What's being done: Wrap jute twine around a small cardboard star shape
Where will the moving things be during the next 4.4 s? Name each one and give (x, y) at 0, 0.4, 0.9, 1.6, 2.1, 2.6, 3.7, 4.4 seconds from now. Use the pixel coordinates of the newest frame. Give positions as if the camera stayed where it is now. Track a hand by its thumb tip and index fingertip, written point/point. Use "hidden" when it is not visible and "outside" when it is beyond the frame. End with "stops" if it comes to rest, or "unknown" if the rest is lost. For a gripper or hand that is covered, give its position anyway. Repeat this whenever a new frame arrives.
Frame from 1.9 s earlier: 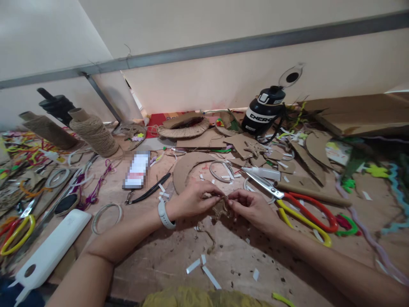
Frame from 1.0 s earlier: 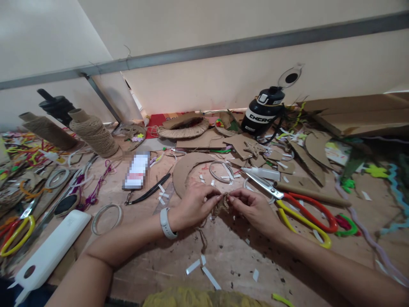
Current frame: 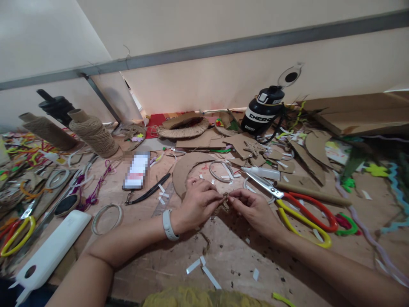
left hand: (223, 199)/(223, 200) (228, 197)/(223, 196) (230, 199)/(222, 195) (229, 200)/(222, 195) (231, 203)/(219, 195) (231, 203)/(217, 194) (229, 199)/(217, 190) (231, 203)/(220, 191)
right hand: (226, 197)/(227, 200) (228, 195)/(228, 199) (228, 198)/(228, 200) (228, 196)/(228, 198) (228, 198)/(229, 199) (226, 198)/(229, 200) (228, 197)/(230, 205) (227, 199)/(233, 208)

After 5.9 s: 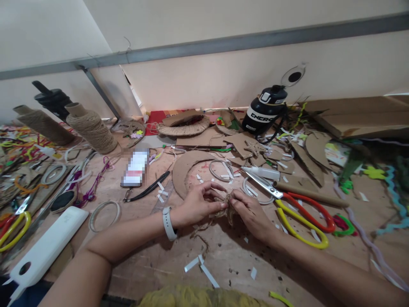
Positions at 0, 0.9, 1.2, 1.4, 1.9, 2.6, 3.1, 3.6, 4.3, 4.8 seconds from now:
small cardboard star with jute twine: (228, 206) (225, 204) (224, 203) (224, 205) (224, 201) (222, 208) (222, 207) (219, 196) (217, 194) (216, 189)
left hand: (232, 207)/(225, 192) (228, 192)/(218, 193) (229, 193)/(219, 193) (229, 195)/(219, 195) (226, 190)/(216, 191) (227, 193)/(218, 203) (226, 193)/(215, 202) (222, 184)/(218, 192) (221, 183)/(219, 188) unknown
right hand: (229, 198)/(236, 208) (232, 193)/(236, 207) (229, 194)/(236, 208) (228, 195)/(238, 208) (226, 195)/(236, 209) (228, 195)/(235, 206) (229, 195)/(235, 210) (228, 188)/(224, 197) (223, 187)/(224, 200) (224, 188)/(226, 198)

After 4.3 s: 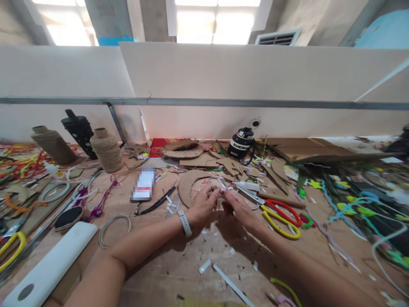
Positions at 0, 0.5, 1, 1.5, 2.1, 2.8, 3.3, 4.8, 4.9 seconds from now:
right hand: (225, 191)/(225, 205) (225, 193)/(226, 204) (229, 196)/(228, 199) (226, 205)/(225, 203) (228, 207)/(221, 200) stops

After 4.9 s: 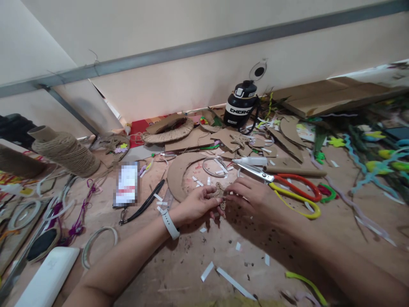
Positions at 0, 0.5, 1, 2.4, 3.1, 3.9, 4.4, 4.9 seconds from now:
small cardboard star with jute twine: (222, 196) (223, 195) (222, 195) (222, 193) (220, 189) (221, 189) (220, 188) (220, 182)
left hand: (229, 200)/(224, 198) (228, 199)/(220, 198) (231, 203)/(223, 200) (230, 203)/(223, 195) (229, 198)/(223, 190) (222, 185)/(221, 184) (227, 194)/(223, 187) (222, 187)/(219, 179)
right hand: (228, 194)/(225, 193) (232, 198)/(230, 201) (230, 198)/(230, 202) (233, 195)/(233, 199) (226, 190)/(236, 201) (226, 189)/(232, 199) (223, 190)/(230, 200) (224, 185)/(226, 193)

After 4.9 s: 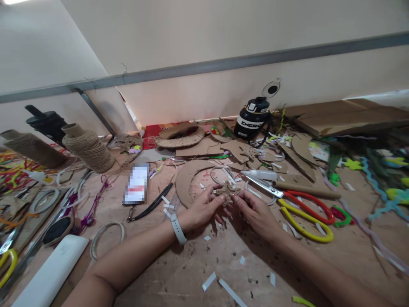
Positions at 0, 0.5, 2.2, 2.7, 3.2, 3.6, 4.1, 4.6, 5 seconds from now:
small cardboard star with jute twine: (228, 192) (212, 176) (211, 183) (211, 183) (212, 183) (213, 185) stops
left hand: (230, 196)/(227, 189) (214, 176)/(211, 177) unknown
right hand: (231, 196)/(233, 204) (214, 180)/(217, 188) (215, 182)/(214, 179) (215, 182)/(215, 181) (216, 181)/(214, 182) (215, 183)/(215, 183) (219, 180)/(217, 181) (216, 181)/(216, 182) (215, 181)/(214, 182)

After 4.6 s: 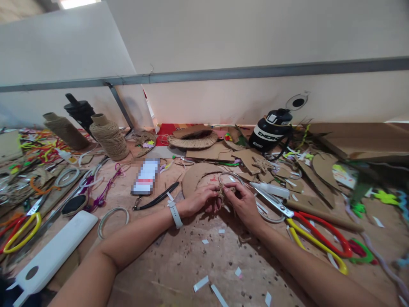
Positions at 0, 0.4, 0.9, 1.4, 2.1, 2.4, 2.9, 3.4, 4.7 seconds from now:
small cardboard star with jute twine: (220, 194) (220, 193) (219, 186) (217, 184) (219, 186) (217, 191) (223, 193) (223, 196) (218, 185)
left hand: (221, 196)/(225, 197) (225, 197)/(223, 196) (220, 187)/(219, 186) (219, 186)/(219, 185) (219, 181)/(218, 189) (220, 181)/(217, 193) (225, 190)/(221, 194) unknown
right hand: (223, 187)/(223, 188) (222, 188)/(220, 188) (226, 184)/(225, 178) (221, 187)/(221, 191) (219, 190)/(224, 196) (218, 192)/(223, 199) (227, 185)/(228, 196) stops

